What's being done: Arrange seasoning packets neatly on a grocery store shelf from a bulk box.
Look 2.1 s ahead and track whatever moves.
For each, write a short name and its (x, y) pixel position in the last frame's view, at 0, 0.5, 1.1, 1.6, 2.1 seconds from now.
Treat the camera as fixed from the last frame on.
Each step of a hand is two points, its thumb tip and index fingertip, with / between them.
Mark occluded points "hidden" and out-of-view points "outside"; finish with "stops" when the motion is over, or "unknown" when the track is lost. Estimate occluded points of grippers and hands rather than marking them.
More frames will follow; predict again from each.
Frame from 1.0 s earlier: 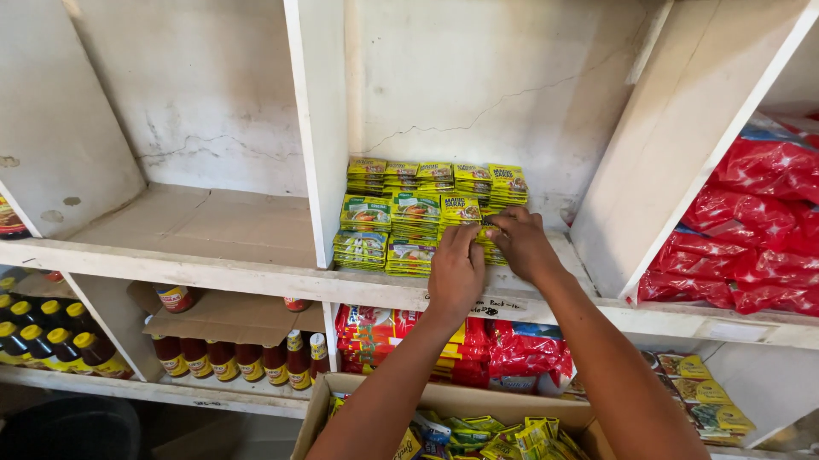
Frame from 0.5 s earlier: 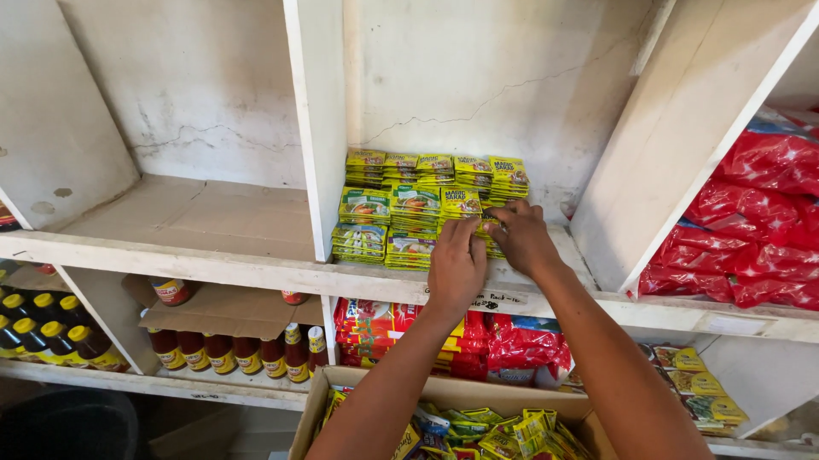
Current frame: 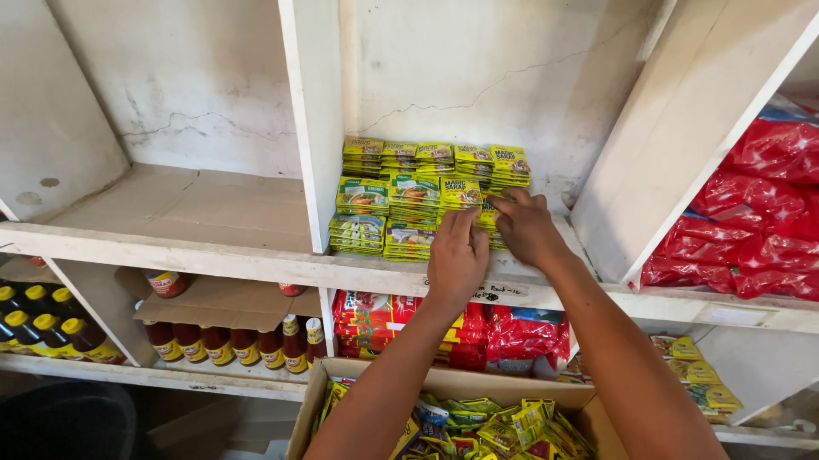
yellow seasoning packet: hidden hidden hidden (493, 454) outside
left hand: (477, 228)/(478, 210) (485, 238)/(483, 215) outside/(483, 453) outside outside
right hand: (499, 220)/(490, 200) (533, 227)/(530, 207) outside outside outside

